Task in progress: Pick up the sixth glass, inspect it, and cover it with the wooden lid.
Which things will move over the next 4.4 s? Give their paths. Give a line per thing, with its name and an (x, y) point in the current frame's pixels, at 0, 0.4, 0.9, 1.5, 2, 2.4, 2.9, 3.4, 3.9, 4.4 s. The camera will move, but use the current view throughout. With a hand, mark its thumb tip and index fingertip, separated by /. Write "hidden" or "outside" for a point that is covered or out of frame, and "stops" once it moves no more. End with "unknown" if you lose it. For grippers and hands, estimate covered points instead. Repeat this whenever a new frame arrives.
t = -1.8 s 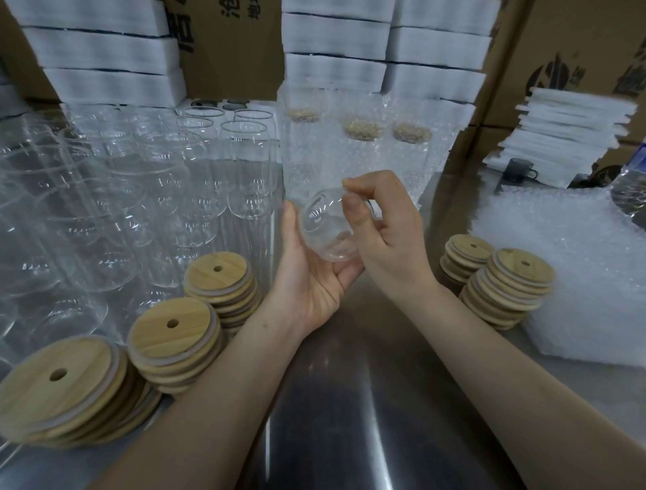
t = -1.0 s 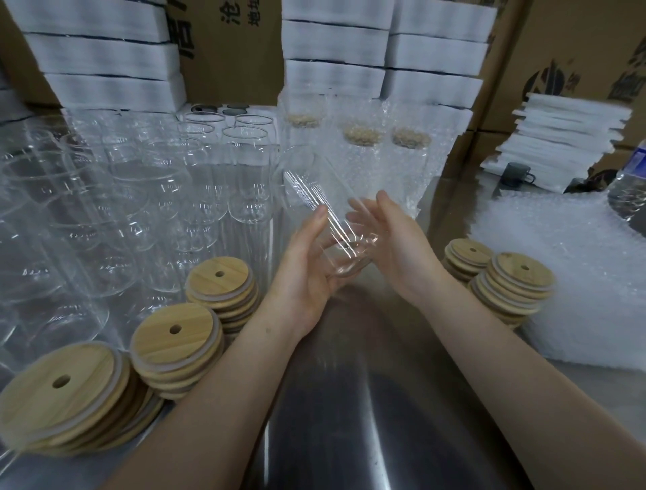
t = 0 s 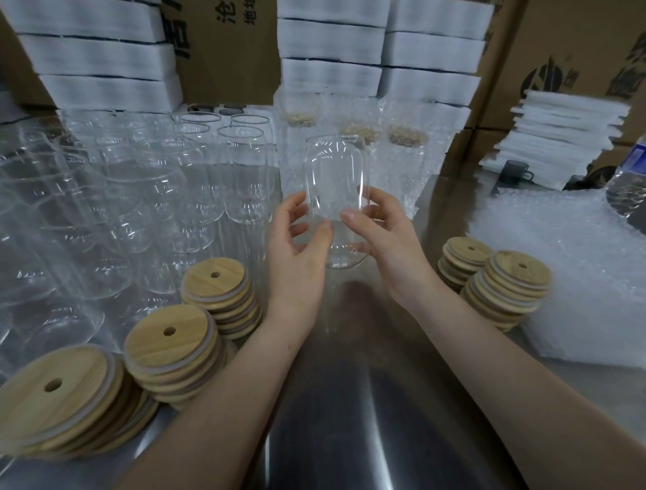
clear drinking glass: (337, 201) (322, 206) (326, 209) (329, 211) (323, 206) (338, 209) (321, 210) (323, 210) (329, 214) (318, 219)
left hand: (326, 221)/(309, 191) (346, 218)/(315, 203) (323, 207)/(304, 205) (309, 219)/(299, 196) (316, 208)/(295, 202) (316, 219)/(305, 202) (324, 213)/(319, 206) (323, 206)/(328, 206) (299, 213)/(298, 201) (341, 223)/(313, 213)
right hand: (338, 212)/(354, 189) (358, 212)/(351, 192) (348, 209)/(322, 218) (347, 199)/(345, 194) (347, 202)/(335, 205) (336, 209)/(350, 204) (358, 207)/(348, 186) (346, 204)/(319, 222) (348, 200)/(349, 202) (373, 192)/(343, 200)

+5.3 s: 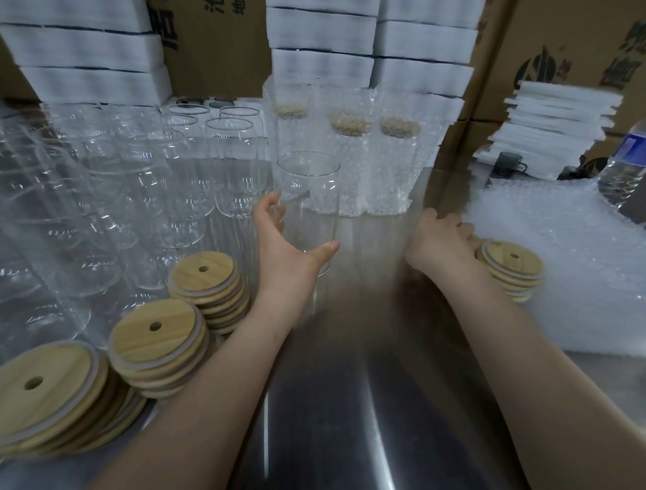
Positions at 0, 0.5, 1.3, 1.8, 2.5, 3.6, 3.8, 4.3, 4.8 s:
clear drinking glass: (308, 212) (287, 209) (288, 209) (294, 209) (301, 210) (305, 210) stops
round bamboo lid: hidden hidden (353, 230) (356, 215) (382, 208) (369, 199) (371, 200) (369, 187) (381, 202)
left hand: (337, 242)/(282, 193) (320, 234)/(250, 191) (323, 235)/(259, 203) (328, 234)/(267, 203) (332, 237)/(280, 202) (336, 237)/(280, 201) stops
right hand: (425, 246)/(432, 228) (423, 230)/(420, 210) (363, 210)/(347, 207) (341, 224)/(350, 195) (359, 188)/(374, 178) (368, 195)/(367, 177) (381, 189)/(365, 179) (361, 187)/(351, 180) (400, 177)/(356, 197)

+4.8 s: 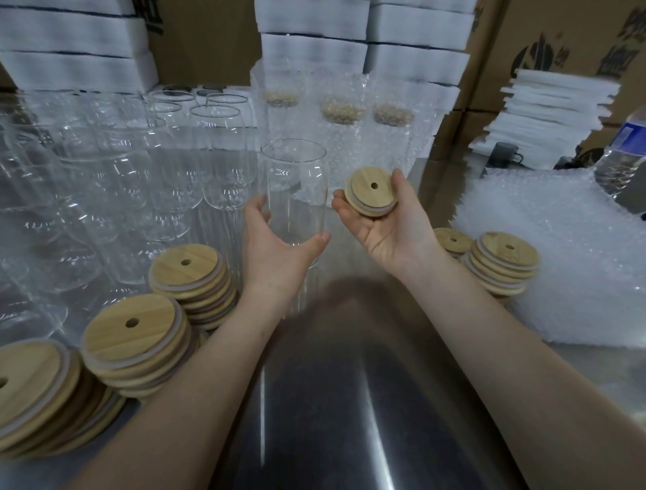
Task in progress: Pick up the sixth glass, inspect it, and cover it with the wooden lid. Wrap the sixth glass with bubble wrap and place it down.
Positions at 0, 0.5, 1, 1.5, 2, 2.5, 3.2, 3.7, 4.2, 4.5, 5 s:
clear drinking glass: (296, 201) (296, 201) (295, 201) (296, 201) (295, 201) (305, 199) (307, 205) (307, 207) (290, 203) (282, 203) (281, 206)
round bamboo lid: (371, 191) (379, 193) (369, 189) (370, 200) (380, 185) (363, 150) (342, 163) (335, 167) (292, 150) (281, 147) (279, 146)
bubble wrap pouch: (562, 247) (562, 247) (562, 247) (562, 247) (562, 247) (562, 247) (562, 247) (562, 247) (562, 247) (583, 232) (584, 228)
left hand: (328, 231)/(269, 190) (327, 230)/(266, 190) (327, 230)/(267, 190) (327, 230)/(267, 191) (330, 230)/(259, 184) (324, 238)/(267, 178) (325, 242)/(275, 172) (324, 242)/(273, 177) (321, 226)/(256, 188) (317, 224)/(235, 180) (309, 209)/(245, 156)
right hand: (392, 166)/(347, 187) (358, 177)/(353, 182) (354, 187)/(373, 157) (367, 171)/(364, 172) (406, 161)/(380, 151) (361, 155)/(364, 122) (342, 172)/(339, 132) (333, 174)/(329, 134) (471, 178)/(489, 171) (499, 193)/(508, 185) (502, 196)/(513, 190)

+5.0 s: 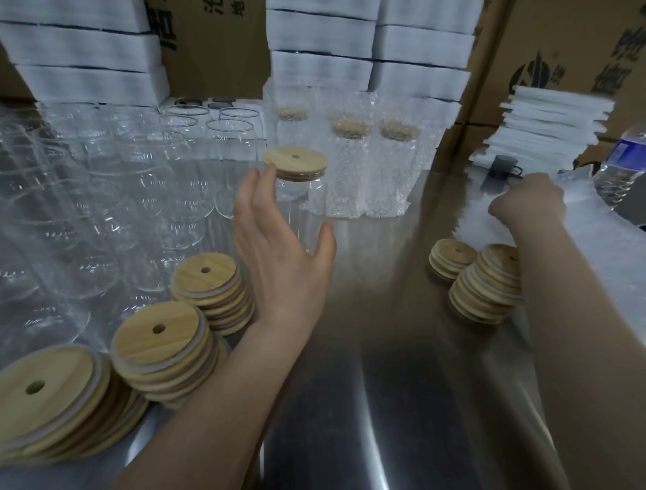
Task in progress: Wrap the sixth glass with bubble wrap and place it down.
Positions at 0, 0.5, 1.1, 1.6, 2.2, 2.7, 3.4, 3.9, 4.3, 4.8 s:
clear drinking glass: (296, 216) (296, 216) (296, 216) (296, 216) (296, 216) (296, 216) (296, 216) (296, 216) (296, 216) (326, 158)
round bamboo lid: (296, 161) (296, 161) (296, 161) (296, 161) (296, 161) (296, 161) (296, 161) (296, 161) (296, 161) (383, 107)
bubble wrap pouch: (585, 242) (504, 195) (391, 227) (396, 260) (387, 241) (384, 252) (376, 264) (390, 241) (366, 255) (358, 237)
left hand: (323, 221)/(264, 171) (356, 238)/(374, 232) (349, 218)/(366, 232) (365, 273)/(362, 230) (350, 253)/(355, 251) (349, 249)/(343, 263) (338, 252)/(341, 228) (340, 262)/(345, 240) (341, 254)/(350, 269) (338, 245)/(346, 266)
right hand: (505, 209)/(515, 203) (462, 131)/(456, 129) (365, 218)/(347, 220) (388, 178)/(391, 173) (366, 226)/(363, 214) (364, 246)/(354, 249) (370, 252)/(351, 237) (414, 195)/(393, 195) (304, 183)/(337, 127) (339, 122)/(373, 106)

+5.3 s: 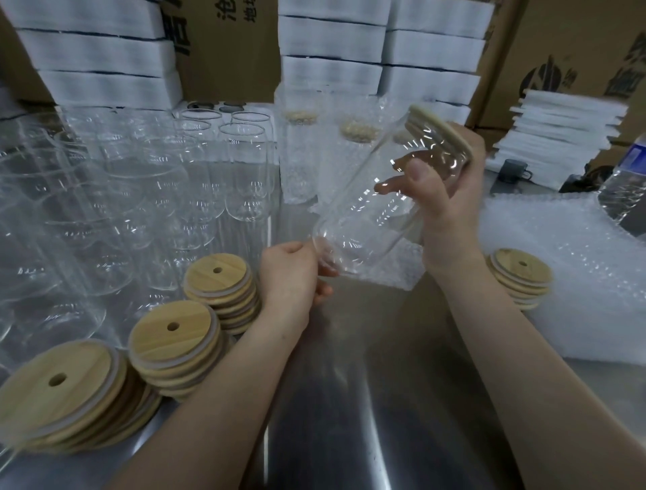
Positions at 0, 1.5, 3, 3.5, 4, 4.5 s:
clear drinking glass: (384, 197) (374, 204) (355, 214) (358, 227) (371, 224) (366, 227)
round bamboo lid: (441, 134) (408, 153) (364, 161) (363, 176) (386, 166) (373, 171)
bubble wrap pouch: (371, 253) (361, 229) (358, 233) (358, 241) (369, 235) (364, 232)
left hand: (322, 245)/(328, 259) (385, 248)/(329, 180) (374, 236)/(325, 195) (381, 251)/(320, 198) (379, 299)/(350, 222) (381, 296)/(333, 217)
right hand: (406, 156)/(432, 124) (371, 182)/(410, 142) (344, 208)/(368, 147) (346, 213)/(362, 166) (364, 193)/(388, 140) (361, 202)/(383, 143)

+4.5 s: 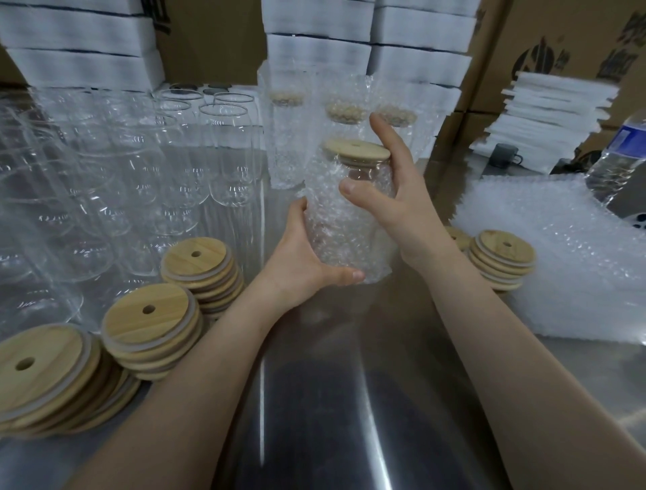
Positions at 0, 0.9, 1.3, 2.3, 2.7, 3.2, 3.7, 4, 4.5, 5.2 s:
clear drinking glass: (350, 209) (339, 216) (336, 220) (331, 227) (329, 217) (316, 208) (302, 189) (292, 161) (284, 156) (286, 156)
round bamboo lid: (356, 151) (345, 158) (340, 162) (330, 170) (329, 159) (311, 149) (299, 134) (294, 106) (283, 104) (285, 105)
bubble wrap pouch: (348, 214) (339, 207) (335, 206) (331, 214) (329, 209) (316, 200) (301, 182) (292, 155) (284, 152) (286, 151)
left hand: (365, 278)/(318, 200) (308, 180)/(308, 177) (300, 171)/(289, 156) (275, 175)/(257, 174) (282, 176)/(284, 157) (282, 184)/(284, 173) (290, 204)/(262, 170) (290, 235)/(287, 202) (296, 238)/(305, 219) (297, 239)/(310, 224)
right hand: (343, 181)/(367, 121) (399, 167)/(364, 140) (379, 154)/(376, 150) (371, 166)/(391, 170) (373, 160)/(357, 168) (305, 199)/(320, 168) (270, 164)/(305, 140) (269, 127)/(307, 116) (262, 129)/(302, 87) (283, 154)/(293, 104)

